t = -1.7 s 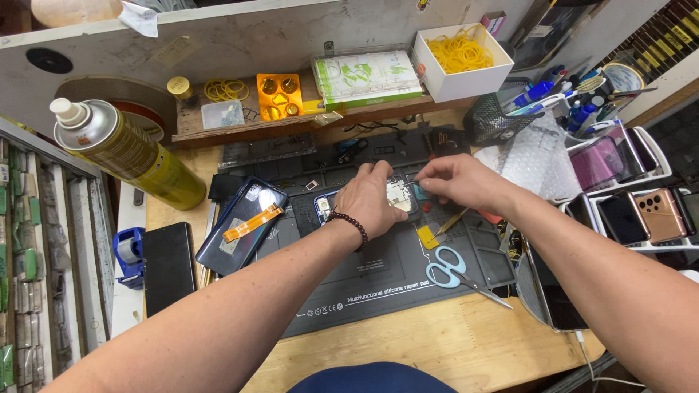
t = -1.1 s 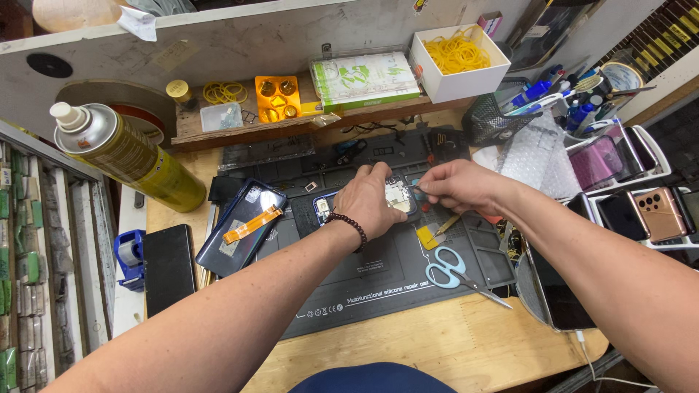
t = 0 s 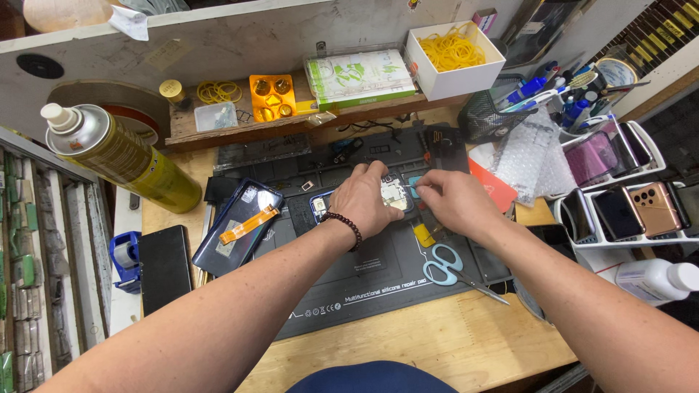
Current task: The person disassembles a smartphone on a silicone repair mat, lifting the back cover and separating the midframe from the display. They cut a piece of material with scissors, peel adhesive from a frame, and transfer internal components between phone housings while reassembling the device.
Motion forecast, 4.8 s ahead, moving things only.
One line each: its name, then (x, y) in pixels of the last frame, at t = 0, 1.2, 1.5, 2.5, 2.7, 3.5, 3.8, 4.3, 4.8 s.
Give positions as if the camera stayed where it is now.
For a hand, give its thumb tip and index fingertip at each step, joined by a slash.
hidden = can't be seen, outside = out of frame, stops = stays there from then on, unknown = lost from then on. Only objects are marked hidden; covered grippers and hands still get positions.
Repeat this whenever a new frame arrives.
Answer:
opened blue smartphone with exposed circuit board: (388, 196) (390, 199) (387, 199) (384, 195) (383, 194) (364, 198) (366, 199) (364, 184) (365, 198)
small yellow and black screwdriver: (415, 190) (424, 202) (418, 194) (409, 181) (399, 178) (430, 201) (440, 208) (421, 244) (421, 244)
left hand: (399, 219)/(383, 174) (402, 217)/(386, 176) (399, 201)/(382, 162) (382, 174)/(377, 181) (383, 162)/(383, 175) (359, 219)/(340, 176) (364, 233)/(341, 194) (373, 217)/(334, 179) (351, 195)/(362, 192)
right hand: (420, 190)/(420, 188) (425, 196)/(425, 203) (419, 192)/(424, 204) (410, 185)/(418, 193) (402, 183)/(410, 191) (483, 157)/(484, 170) (433, 219)/(437, 223) (432, 174)/(416, 183) (395, 180)/(387, 182)

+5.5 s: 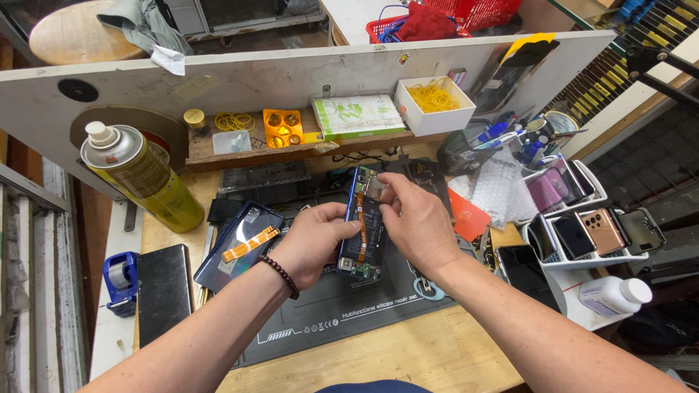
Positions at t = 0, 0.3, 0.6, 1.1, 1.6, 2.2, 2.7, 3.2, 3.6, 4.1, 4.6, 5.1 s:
opened blue smartphone with exposed circuit board: (365, 225) (361, 224) (360, 231) (363, 210) (362, 210) (372, 218) (369, 222) (370, 229) (370, 232) (367, 233) (357, 223) (359, 225)
left hand: (358, 225)/(363, 218) (355, 224)/(361, 219) (355, 229)/(361, 224) (348, 210)/(361, 206) (345, 219)/(359, 205) (365, 226)/(373, 212) (366, 232)/(376, 218) (363, 237)/(374, 223) (363, 240)/(373, 226) (360, 241)/(370, 226) (343, 229)/(354, 218) (342, 228)/(353, 217)
right hand: (384, 210)/(382, 178) (383, 208)/(377, 176) (384, 210)/(378, 181) (393, 212)/(385, 209) (386, 223)/(377, 224) (372, 192)/(376, 165) (373, 202)/(372, 170) (372, 205)/(370, 173) (372, 208)/(371, 176) (371, 209)/(370, 175) (388, 203)/(393, 194) (378, 221)/(369, 216)

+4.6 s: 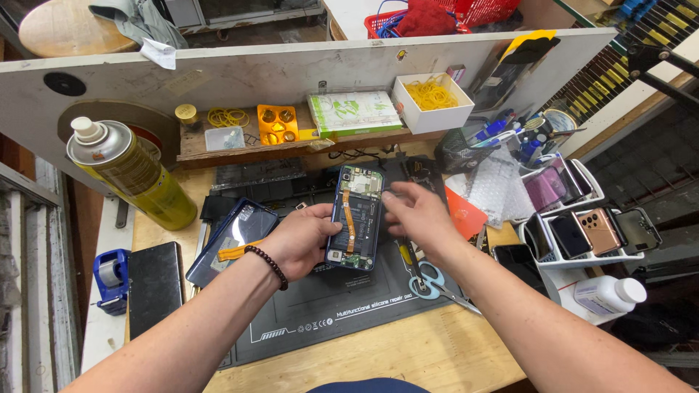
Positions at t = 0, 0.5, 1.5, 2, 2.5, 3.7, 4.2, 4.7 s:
opened blue smartphone with exposed circuit board: (355, 217) (357, 219) (356, 223) (352, 225) (354, 231) (356, 254) stops
clear bubble wrap pouch: (259, 172) (259, 172) (259, 172) (259, 172) (260, 173) (363, 212) (405, 210) (423, 201)
black phone display assembly with orange flex cable: (259, 172) (259, 172) (259, 172) (259, 172) (260, 173) (363, 212) (405, 210) (423, 201)
left hand: (340, 224)/(352, 213) (340, 223)/(351, 212) (346, 230)/(352, 222) (345, 228)/(336, 213) (279, 168)/(284, 165) (309, 204)/(320, 211) (353, 204)/(357, 208) (368, 199)/(373, 205)
right hand: (386, 198)/(391, 189) (375, 216)/(367, 211) (375, 218)/(366, 215) (364, 224)/(359, 224) (367, 230)/(382, 232) (419, 205)/(408, 203) (463, 199)/(455, 201) (481, 187)/(474, 187)

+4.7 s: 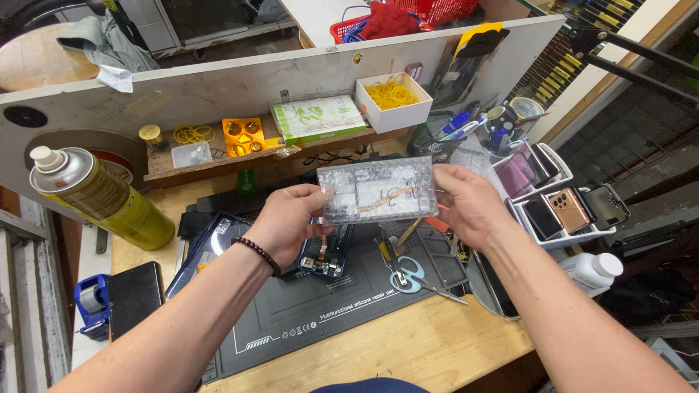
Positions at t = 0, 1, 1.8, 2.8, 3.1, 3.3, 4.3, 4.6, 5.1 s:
clear bubble wrap pouch: (377, 190) (354, 201) (369, 193) (363, 202) (384, 208) (385, 206) (397, 192) (380, 172) (343, 218)
black phone display assembly with orange flex cable: (377, 190) (354, 201) (369, 193) (380, 205) (384, 210) (385, 208) (397, 192) (380, 172) (343, 218)
left hand: (329, 194)/(336, 200) (310, 202)/(325, 208) (350, 216)/(358, 223) (368, 202)/(358, 219) (394, 194)/(372, 203) (396, 167)/(382, 167) (391, 152)/(382, 154) (351, 145)/(373, 181) (350, 176)/(356, 213)
right hand: (439, 173)/(433, 174) (409, 166)/(400, 176) (424, 168)/(422, 176) (368, 192)/(383, 174) (388, 170)/(382, 166) (400, 164)/(399, 164) (405, 146)/(403, 156) (394, 152)/(389, 155) (417, 263)/(411, 252)

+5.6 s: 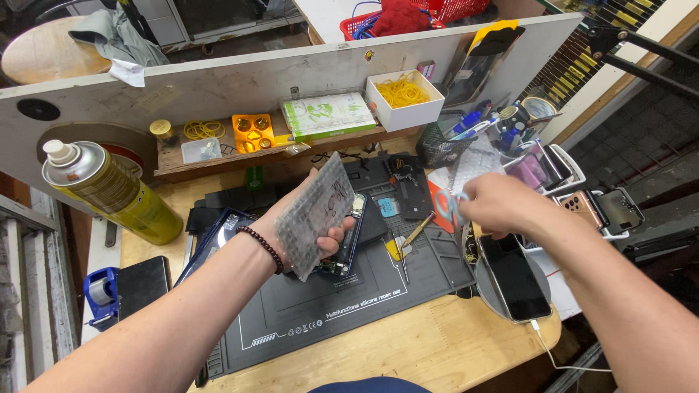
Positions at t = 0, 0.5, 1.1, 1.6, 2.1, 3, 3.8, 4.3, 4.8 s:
scissors with light blue handles: (455, 211) (368, 219) (340, 226) (304, 230) (308, 224) (302, 227) (405, 196) (449, 256) (444, 254)
clear bubble wrap pouch: (315, 215) (330, 209) (311, 215) (243, 210) (256, 207) (264, 209) (268, 230) (305, 210) (328, 187)
black phone display assembly with orange flex cable: (315, 215) (330, 209) (311, 215) (243, 210) (256, 207) (264, 209) (268, 230) (305, 210) (328, 193)
left hand: (313, 172)/(344, 201) (326, 175)/(360, 195) (284, 184)/(316, 205) (214, 207)/(242, 203) (219, 199)/(248, 205) (223, 201)/(252, 214) (242, 207)/(269, 216) (294, 182)/(311, 201) (317, 162)/(339, 178)
right hand: (460, 207)/(470, 214) (395, 229)/(387, 232) (355, 240)/(362, 225) (316, 246)/(300, 239) (326, 224)/(310, 239) (302, 219)/(295, 238) (406, 208)/(411, 207) (433, 270)/(461, 271) (330, 210)/(333, 195)

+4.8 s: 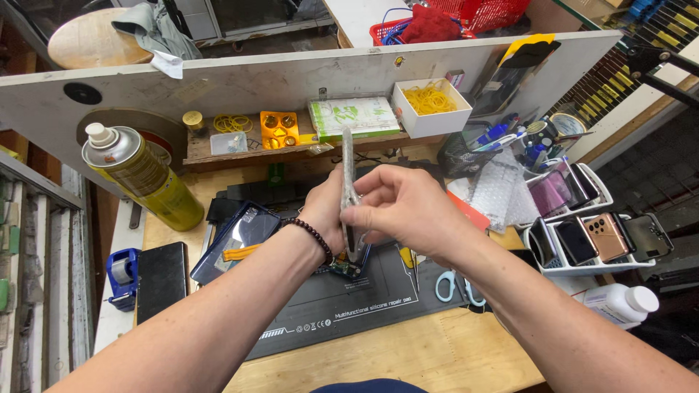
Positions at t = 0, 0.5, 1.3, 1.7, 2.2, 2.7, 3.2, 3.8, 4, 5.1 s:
clear bubble wrap pouch: (348, 191) (382, 214) (418, 229) (420, 221) (431, 219) (437, 195) (439, 195) (442, 178) (462, 187) (544, 159)
black phone display assembly with orange flex cable: (348, 196) (377, 218) (415, 228) (417, 221) (431, 216) (444, 197) (445, 206) (427, 193) (441, 208) (385, 210)
left hand: (339, 164)/(359, 182) (385, 188)/(392, 202) (410, 193)/(420, 210) (408, 188)/(417, 207) (412, 190)/(404, 209) (416, 219)/(410, 229) (441, 200)/(427, 225) (414, 196)/(427, 209) (413, 213)/(426, 227) (350, 214)/(355, 234)
right hand: (351, 214)/(354, 200) (385, 182)/(385, 179) (420, 201)/(417, 200) (418, 187)/(424, 191) (423, 185)/(424, 193) (462, 179)/(465, 187) (449, 163)/(447, 169) (462, 198)/(465, 211) (485, 189)/(488, 205) (563, 173)/(582, 167)

